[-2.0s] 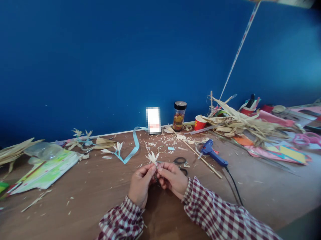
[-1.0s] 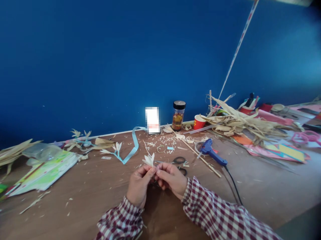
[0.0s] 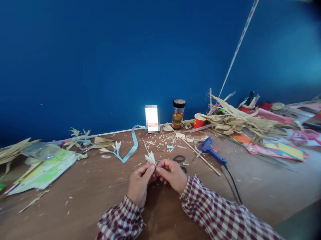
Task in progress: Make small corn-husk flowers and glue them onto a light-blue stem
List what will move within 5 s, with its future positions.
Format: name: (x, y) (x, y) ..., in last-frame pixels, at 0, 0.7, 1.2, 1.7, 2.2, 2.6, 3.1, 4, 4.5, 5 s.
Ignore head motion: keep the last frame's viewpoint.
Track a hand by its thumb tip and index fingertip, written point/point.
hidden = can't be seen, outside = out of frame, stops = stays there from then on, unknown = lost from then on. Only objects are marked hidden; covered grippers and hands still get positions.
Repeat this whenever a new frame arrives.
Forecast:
small corn-husk flower on a thin stalk: (152, 161) (152, 161) (152, 161) (152, 161) (152, 161) (149, 159) (134, 154) (138, 154) (138, 154) (137, 160)
left hand: (156, 167)/(157, 166) (155, 166)/(157, 165) (155, 166)/(157, 163) (156, 167)/(157, 164) (157, 167)/(157, 165) (154, 165)/(154, 163) (140, 160)/(141, 157) (143, 161)/(144, 157) (144, 161)/(143, 157) (143, 168)/(144, 165)
right hand: (156, 168)/(158, 171) (156, 170)/(158, 171) (156, 169)/(158, 172) (156, 168)/(158, 171) (157, 169)/(158, 170) (167, 183)/(163, 183) (212, 191)/(211, 195) (200, 161)/(195, 168) unknown

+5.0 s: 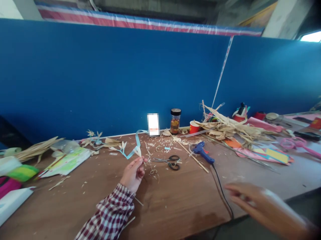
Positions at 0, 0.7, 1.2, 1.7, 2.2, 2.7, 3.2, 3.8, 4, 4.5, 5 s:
small corn-husk flower on a thin stalk: (139, 154) (140, 169) (143, 170) (137, 170) (140, 170) (144, 170) (143, 169) (151, 170) (152, 168) stops
left hand: (143, 160)/(144, 158) (144, 173)/(143, 171) (147, 175)/(144, 174) (140, 174)/(140, 175) (143, 175)/(141, 173) (149, 179)/(148, 176) (147, 178)/(146, 176) (153, 179)/(152, 178) stops
right hand: (220, 198)/(213, 189) (147, 181)/(146, 179) (148, 179)/(147, 179) (146, 183)/(145, 184) (146, 181)/(145, 179) (148, 179)/(147, 182) (149, 180)/(147, 179) (150, 176)/(149, 179) (152, 174)/(151, 179) stops

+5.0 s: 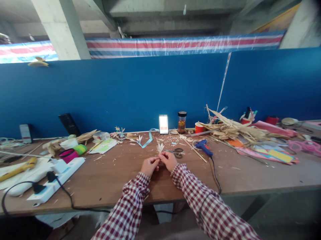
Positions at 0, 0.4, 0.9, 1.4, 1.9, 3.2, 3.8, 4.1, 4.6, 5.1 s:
small corn-husk flower on a thin stalk: (160, 150) (161, 150) (160, 150) (159, 150) (157, 153) (154, 154) stops
left hand: (161, 159)/(161, 160) (161, 159)/(161, 159) (161, 159)/(161, 160) (158, 156)/(158, 154) (158, 157)/(157, 156) (157, 157)/(156, 157) (157, 157)/(156, 159) stops
right hand: (160, 155)/(159, 157) (160, 154)/(160, 157) (160, 154)/(160, 157) (160, 155)/(159, 157) (158, 158)/(156, 161) (156, 161)/(156, 161) stops

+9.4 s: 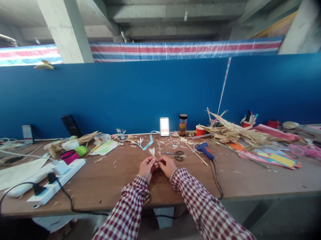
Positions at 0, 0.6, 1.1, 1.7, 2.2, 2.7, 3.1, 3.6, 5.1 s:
small corn-husk flower on a thin stalk: (153, 154) (153, 154) (153, 154) (153, 154) (153, 154) (154, 154) (155, 155) (156, 155) (138, 138)
left hand: (157, 158)/(155, 158) (156, 158)/(155, 158) (156, 158)/(155, 158) (157, 158)/(155, 158) (157, 158)/(155, 158) (157, 158)/(155, 158) (157, 159)/(156, 158) (158, 159)/(156, 159) (140, 143)/(139, 143)
right hand: (159, 162)/(158, 163) (159, 162)/(158, 163) (159, 162)/(158, 163) (159, 162)/(158, 163) (159, 163)/(157, 164) (158, 162)/(157, 164) (158, 160)/(158, 164) (159, 158)/(158, 163) (152, 160)/(151, 159)

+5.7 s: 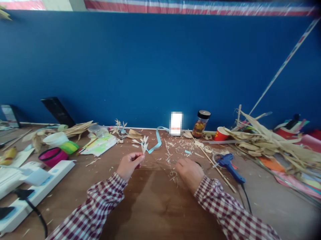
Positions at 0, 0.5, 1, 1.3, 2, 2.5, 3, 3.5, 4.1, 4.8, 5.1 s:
small corn-husk flower on a thin stalk: (144, 148) (149, 162) (146, 163) (149, 160) stops
left hand: (145, 157)/(144, 156) (147, 167)/(147, 167) (141, 169)/(143, 166) (156, 169)/(160, 166) (178, 166)/(178, 164) (177, 165)/(177, 164) (178, 169)/(175, 170) (178, 168)/(175, 170) (177, 167)/(178, 166) (176, 175)/(184, 168) (176, 175)/(182, 168)
right hand: (176, 172)/(175, 172) (173, 176)/(171, 175) (171, 182)/(165, 180) (171, 172)/(171, 175) (178, 164)/(178, 171) (179, 165)/(178, 168) (178, 167)/(179, 165) (177, 168)/(179, 165) (178, 165)/(179, 170) (181, 171)/(184, 181) (180, 171)/(183, 185)

